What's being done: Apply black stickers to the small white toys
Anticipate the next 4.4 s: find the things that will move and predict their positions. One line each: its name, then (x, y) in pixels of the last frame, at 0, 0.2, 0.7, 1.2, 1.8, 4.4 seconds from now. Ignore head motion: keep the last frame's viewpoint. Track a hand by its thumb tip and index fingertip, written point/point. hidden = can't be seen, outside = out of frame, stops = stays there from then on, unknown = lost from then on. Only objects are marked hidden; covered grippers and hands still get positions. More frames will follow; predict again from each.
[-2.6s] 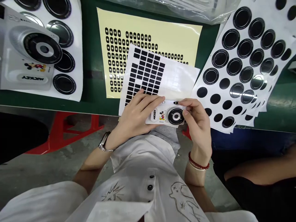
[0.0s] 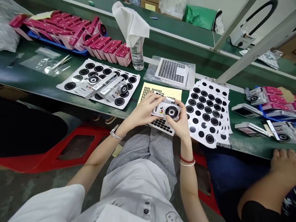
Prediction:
white Mickey toy camera: (166, 110) (165, 110) (153, 97) (152, 96) (153, 97) (80, 78)
left hand: (161, 115)/(168, 98) (161, 115)/(167, 99) (152, 104)/(153, 88) (152, 103)/(152, 87) (153, 104)/(154, 88) (82, 85)/(74, 84)
right hand: (168, 108)/(172, 100) (170, 107)/(173, 102) (234, 121)/(214, 116) (253, 137)/(227, 126) (257, 146)/(232, 132) unknown

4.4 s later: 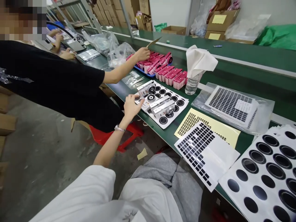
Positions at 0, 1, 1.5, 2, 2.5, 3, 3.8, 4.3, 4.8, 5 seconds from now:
white Mickey toy camera: (146, 94) (154, 95) (153, 95) (153, 94) (153, 93) (153, 93) (153, 93) (153, 93) hidden hidden
white Mickey toy camera: hidden hidden hidden outside (190, 158) (192, 154) (194, 155) (202, 168) stops
white sheet of black rectangular stickers: (206, 153) (206, 153) (206, 153) (206, 153) (207, 146) (201, 148) (200, 148) (198, 145) stops
left hand: (145, 99)/(141, 97) (159, 99)/(156, 94) unknown

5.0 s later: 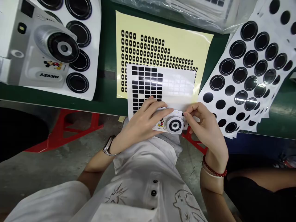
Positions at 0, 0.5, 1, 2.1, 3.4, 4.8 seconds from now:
white Mickey toy camera: (169, 122) (169, 121) (165, 127) (173, 119) stops
tiny black oval sticker: hidden hidden (195, 71) (175, 108) (173, 108) hidden
left hand: (168, 125)/(172, 111) (167, 125)/(172, 110) (163, 132)/(170, 115) (167, 124)/(169, 103) (168, 124)/(167, 103) (175, 127)/(174, 113)
right hand: (184, 112)/(187, 116) (182, 112)/(186, 114) (197, 69)/(193, 71) (177, 107)/(178, 111) (176, 106)/(177, 110) (184, 111)/(188, 117)

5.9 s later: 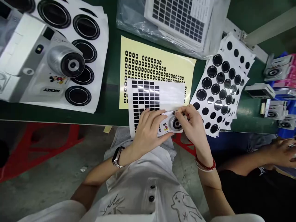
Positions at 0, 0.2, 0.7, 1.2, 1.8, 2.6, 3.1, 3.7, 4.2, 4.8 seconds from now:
black ring sticker: (201, 94) (201, 94) (201, 94) (201, 94) (201, 94) (201, 94) (202, 97) (181, 125) (176, 125) (175, 125)
right hand: (177, 111)/(177, 117) (176, 111)/(175, 115) (174, 111)/(178, 114) (176, 110)/(178, 114) (181, 105)/(180, 109) (195, 96)/(205, 94) (204, 95)/(208, 99) (188, 120)/(186, 125) (181, 119)/(180, 123) (181, 119)/(180, 123)

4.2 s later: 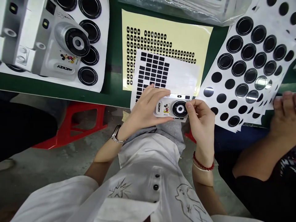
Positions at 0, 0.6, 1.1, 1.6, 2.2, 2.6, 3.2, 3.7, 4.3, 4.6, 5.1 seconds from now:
white Mickey toy camera: (173, 107) (173, 107) (173, 109) (173, 109) (173, 108) (172, 108) (174, 96) (165, 87) (160, 87) (158, 92) (170, 106)
black ring sticker: (180, 109) (180, 110) (180, 109) (180, 109) (179, 109) (179, 110) (181, 99) (173, 90) (169, 91) (167, 94) (179, 109)
small black rectangular sticker: (187, 97) (187, 97) (187, 97) (188, 96) (188, 98) (188, 99) (195, 87) (192, 71) (185, 73) (182, 77) (197, 97)
tiny black oval sticker: (179, 96) (179, 96) (179, 97) (180, 96) (180, 96) (180, 97) (184, 85) (175, 68) (168, 71) (165, 75) (183, 95)
left hand: (174, 118)/(173, 94) (174, 117)/(173, 94) (174, 118)/(174, 93) (174, 117)/(173, 92) (175, 118)/(172, 93) (175, 118)/(172, 94) (172, 109)/(180, 77) (163, 105)/(159, 53) (160, 105)/(150, 55) (157, 107)/(147, 60) (171, 117)/(170, 92)
right hand: (187, 102)/(186, 108) (187, 103)/(186, 108) (189, 101)/(186, 105) (182, 111)/(182, 102) (181, 101)/(182, 106) (174, 115)/(181, 105) (208, 102)/(199, 101) (204, 113)/(198, 110) (197, 120)/(191, 116) (195, 119)/(192, 113) (163, 122)/(191, 78)

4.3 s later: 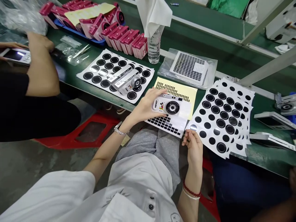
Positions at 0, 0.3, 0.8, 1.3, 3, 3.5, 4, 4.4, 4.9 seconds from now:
white Mickey toy camera: (168, 105) (167, 107) (172, 117) (167, 110) (81, 53) (102, 58) (118, 62) stops
white Mickey toy camera: (271, 140) (271, 140) (271, 140) (271, 140) hidden (266, 137) (208, 129) (165, 124) (169, 130)
white sheet of black rectangular stickers: (168, 117) (168, 117) (168, 117) (168, 117) (168, 117) (168, 117) (168, 117) (171, 105) (166, 107)
black ring sticker: (173, 108) (171, 109) (177, 119) (172, 112) (88, 50) (108, 58) (124, 64) stops
small black rectangular sticker: (180, 99) (179, 100) (186, 110) (179, 103) hidden hidden hidden hidden hidden
tiny black oval sticker: (173, 97) (172, 98) (179, 108) (172, 102) hidden hidden hidden hidden hidden
left hand: (166, 115)/(168, 90) (165, 116)/(167, 91) (172, 121)/(173, 103) (168, 120)/(166, 95) (103, 68)/(76, 52) unknown
right hand: (188, 131)/(185, 131) (187, 129)/(186, 128) (167, 120)/(184, 104) (172, 120)/(181, 105) (202, 112)/(199, 113) (268, 127)/(277, 132) (228, 128)/(224, 126) (185, 106)/(182, 106) (173, 100)/(174, 101)

